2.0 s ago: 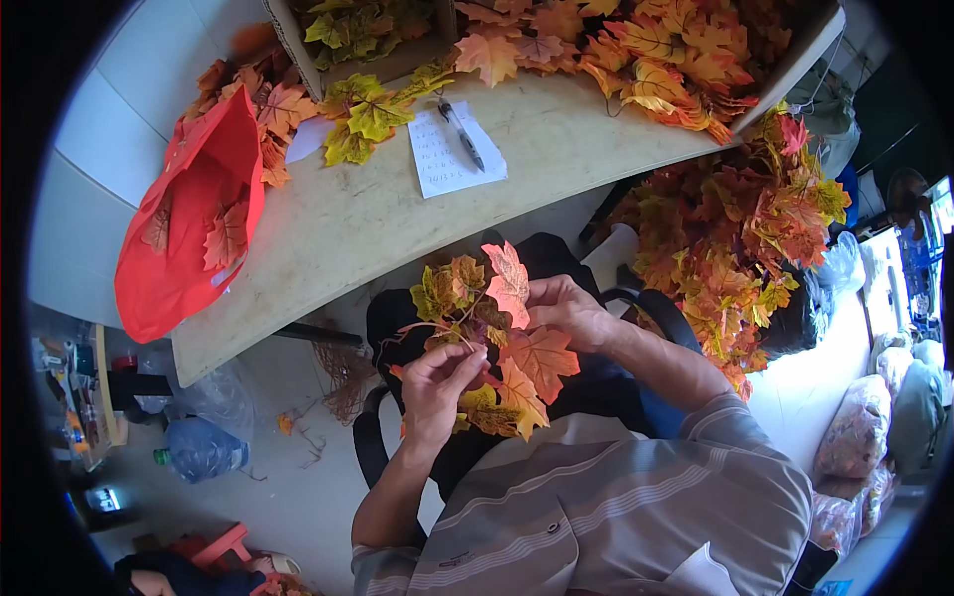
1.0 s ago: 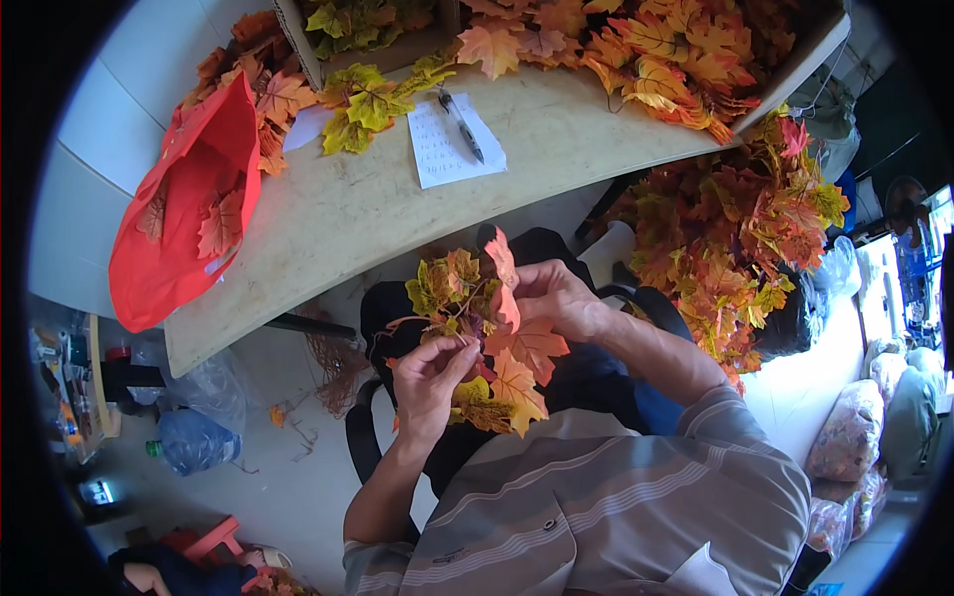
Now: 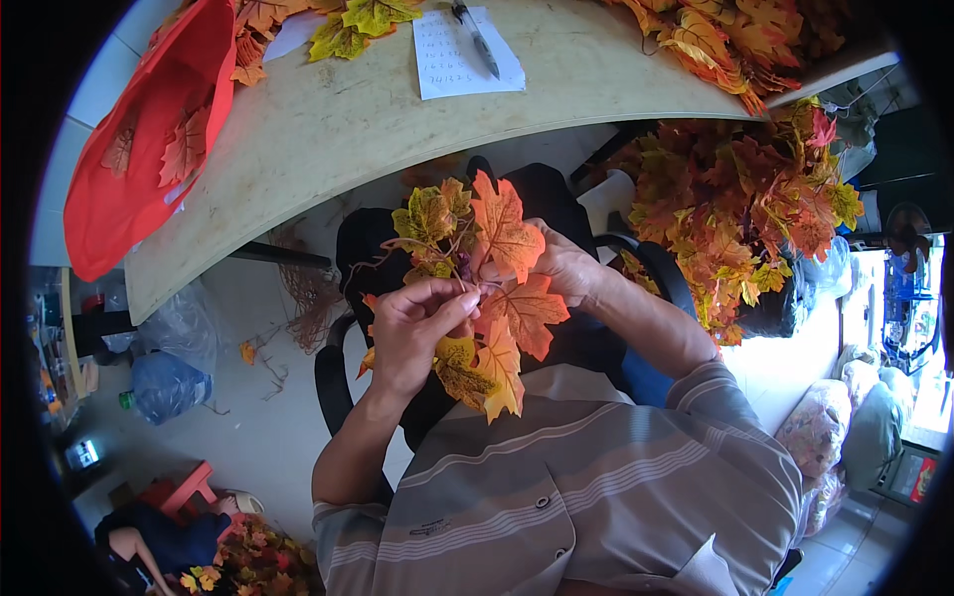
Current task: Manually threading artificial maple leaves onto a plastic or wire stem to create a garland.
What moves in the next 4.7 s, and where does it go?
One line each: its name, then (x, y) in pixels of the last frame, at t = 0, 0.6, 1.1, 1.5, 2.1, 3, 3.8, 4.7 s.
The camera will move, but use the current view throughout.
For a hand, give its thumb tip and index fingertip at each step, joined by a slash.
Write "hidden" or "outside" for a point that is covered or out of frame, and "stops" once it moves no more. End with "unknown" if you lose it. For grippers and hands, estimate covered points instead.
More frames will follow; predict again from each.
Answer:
artificial maple leaf garland: (477, 291) (474, 275) (463, 269) (478, 267) (469, 282) (466, 292) (463, 283) (461, 287)
left hand: (470, 296)/(474, 292) (435, 276)/(443, 270) (386, 259)/(397, 262) (426, 269)/(430, 276) (461, 297)/(467, 300) (464, 300)/(470, 304) (462, 296)/(462, 293) (467, 295)/(460, 290)
right hand: (497, 271)/(482, 255) (502, 249)/(490, 244) (501, 252)/(493, 250) (523, 231)/(514, 227) (481, 271)/(467, 263) (485, 283)/(471, 275) (491, 287)/(480, 281) (488, 284)/(477, 271)

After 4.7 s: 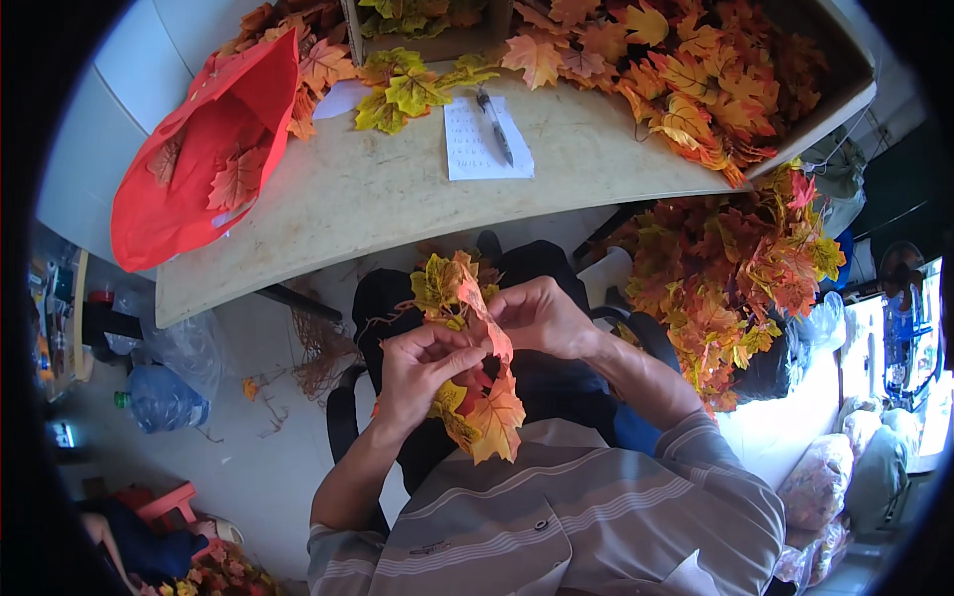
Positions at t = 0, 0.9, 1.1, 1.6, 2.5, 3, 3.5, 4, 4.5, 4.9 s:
artificial maple leaf garland: (470, 343) (461, 329) (461, 336) (474, 352) (420, 316) (459, 335) (464, 327) (466, 320) (453, 319) (449, 323)
yellow-orange maple leaf sprig: hidden hidden hidden (690, 123) (654, 119) (637, 117) (637, 134) (647, 143) (573, 252) (521, 307)
left hand: (475, 350)/(469, 346) (450, 330)/(450, 316) (449, 334)/(453, 320) (432, 347)/(455, 349) (326, 297)/(336, 281) (429, 322)/(438, 308) (463, 339)/(467, 326) (462, 335)/(467, 329) (472, 349)/(470, 337) (473, 354)/(471, 346)
right hand: (493, 342)/(484, 330) (475, 342)/(463, 328) (475, 354)/(458, 338) (478, 376)/(457, 372) (654, 134)/(650, 133) (646, 135)/(641, 133) (650, 138)/(649, 135) (654, 159)/(642, 146) (553, 254)/(538, 242) (504, 337)/(494, 327)

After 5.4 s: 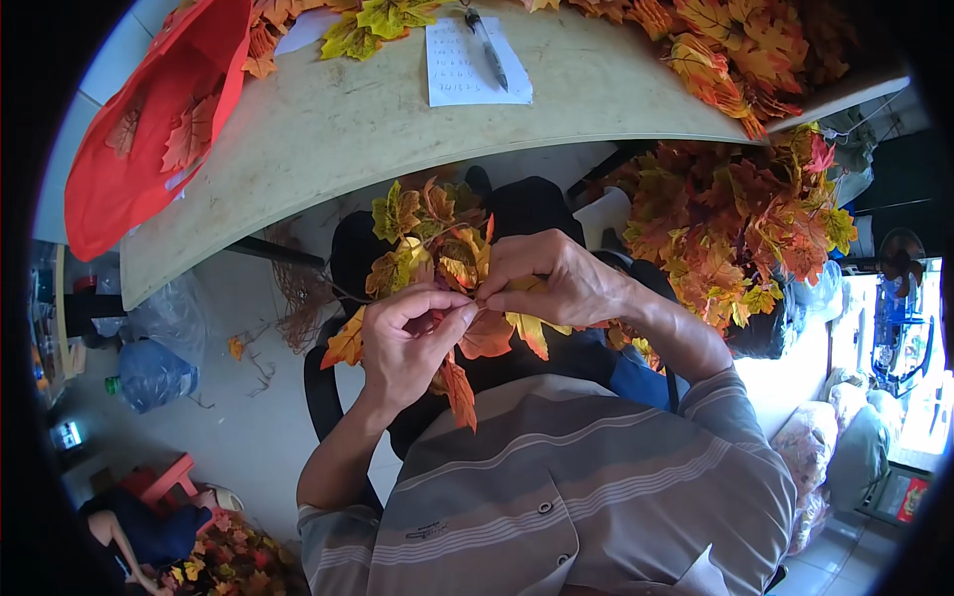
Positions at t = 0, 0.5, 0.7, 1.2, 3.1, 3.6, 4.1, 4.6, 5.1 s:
artificial maple leaf garland: (429, 280) (426, 281) (427, 282) (425, 284) (426, 280) (427, 276) (422, 277) (416, 271) (414, 268)
yellow-orange maple leaf sprig: (499, 286) (493, 296) (492, 296) (492, 298) (482, 270) (495, 277) (477, 244) (458, 231) (456, 242)

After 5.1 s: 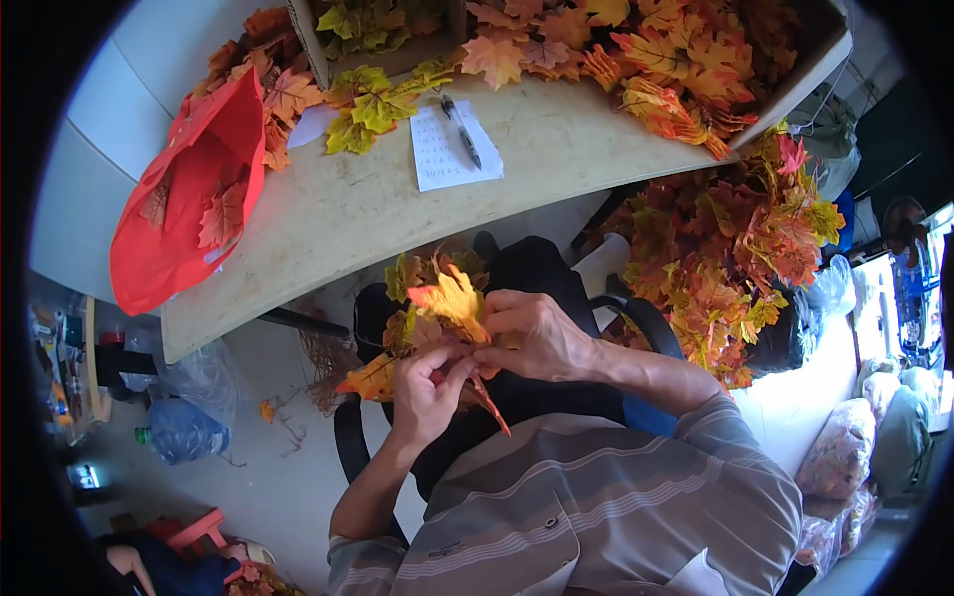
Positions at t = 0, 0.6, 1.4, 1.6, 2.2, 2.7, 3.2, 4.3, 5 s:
artificial maple leaf garland: (425, 328) (432, 324) (443, 318) (438, 322) (437, 314) (437, 316) (425, 320) (427, 326) (430, 327)
yellow-orange maple leaf sprig: (452, 302) (443, 336) (478, 393) (491, 392) (475, 386) (474, 397) (416, 368) (457, 378) (475, 336)
left hand: (472, 361)/(472, 357) (470, 358)/(478, 357) (457, 357)/(474, 344) (468, 358)/(483, 343) (464, 350)/(469, 338) (427, 335)/(431, 311) (434, 333)/(437, 326) (447, 351)/(460, 341) (429, 329)/(436, 330)
right hand: (490, 357)/(491, 343) (492, 363)/(487, 348) (515, 378)/(493, 370) (510, 378)/(498, 368) (495, 371)/(489, 360) (498, 370)/(470, 361) (476, 382)/(460, 358) (494, 315)/(482, 322) (406, 85)/(413, 81)

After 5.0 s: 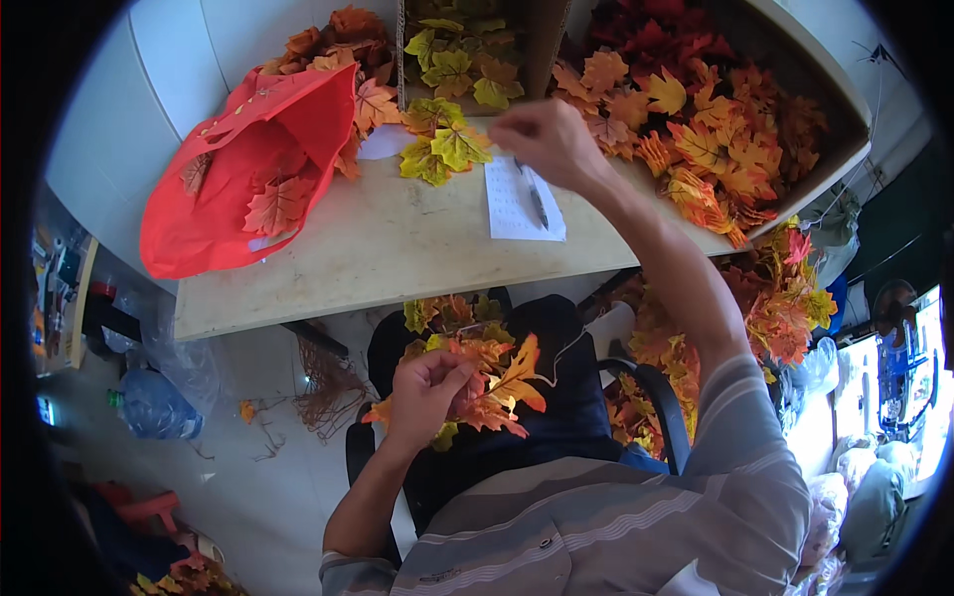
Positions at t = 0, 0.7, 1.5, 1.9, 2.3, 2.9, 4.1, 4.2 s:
artificial maple leaf garland: (470, 365) (463, 358) (470, 362) (462, 362) (465, 364) (461, 350) stops
yellow-orange maple leaf sprig: (511, 380) (491, 350) (504, 359) (490, 348) hidden hidden hidden hidden
yellow-green maple leaf sprig: (452, 134) (475, 119) (472, 95) (483, 130) (502, 358) (510, 377) stops
yellow-green maple leaf sprig: (428, 159) (448, 136) (471, 173) stops
green and orange maple leaf sprig: hidden (468, 80) (445, 74) (471, 92) (569, 139) stops
left hand: (469, 366)/(474, 368) (448, 347)/(454, 348) (461, 356)/(466, 358) (448, 347)/(453, 350) (464, 364)/(467, 364) (479, 377)/(479, 370) stops
right hand: (498, 134)/(500, 130) (472, 106)/(476, 104) (461, 82)/(464, 74) (505, 123)/(497, 116) (500, 382)/(501, 372) (500, 390)/(498, 383) stops

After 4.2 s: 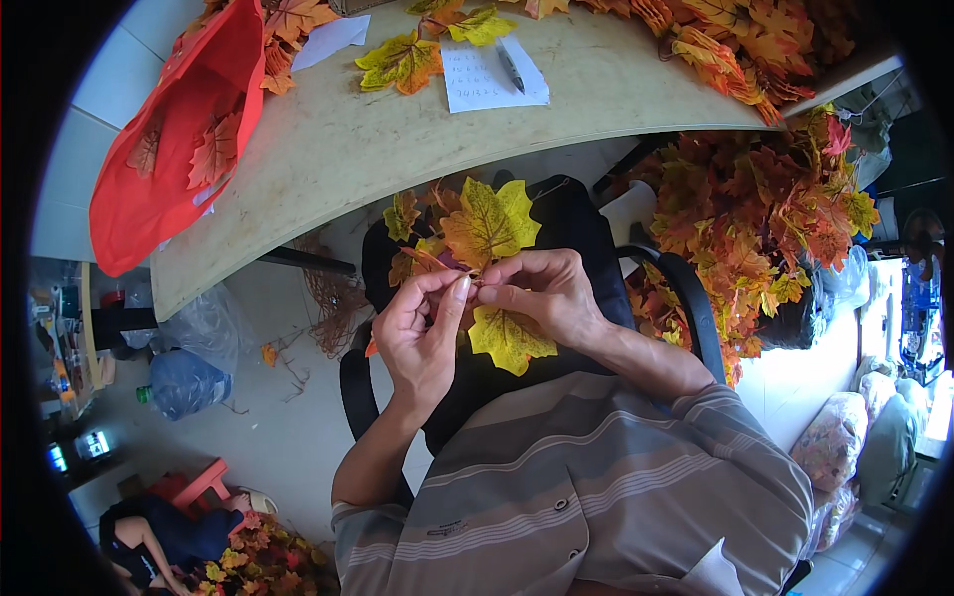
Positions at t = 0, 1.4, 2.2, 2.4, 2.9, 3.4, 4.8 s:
artificial maple leaf garland: (429, 253) (428, 256) (424, 254) (428, 254) (440, 247) (444, 245) (481, 254)
yellow-green maple leaf sprig: (499, 276) (499, 277) (496, 270) (502, 270) (503, 278) (503, 273) (491, 310)
left hand: (460, 286)/(460, 274) (462, 286)/(457, 275) (464, 282)/(455, 274) (466, 283)/(463, 269) (463, 291)/(466, 270) (466, 290)/(462, 262) (474, 317)/(476, 298)
right hand: (489, 294)/(485, 287) (488, 287)/(484, 281) (486, 285)/(482, 279) (495, 270)/(483, 270) (488, 281)/(494, 282) (489, 274)/(488, 276) (513, 309)/(525, 296)

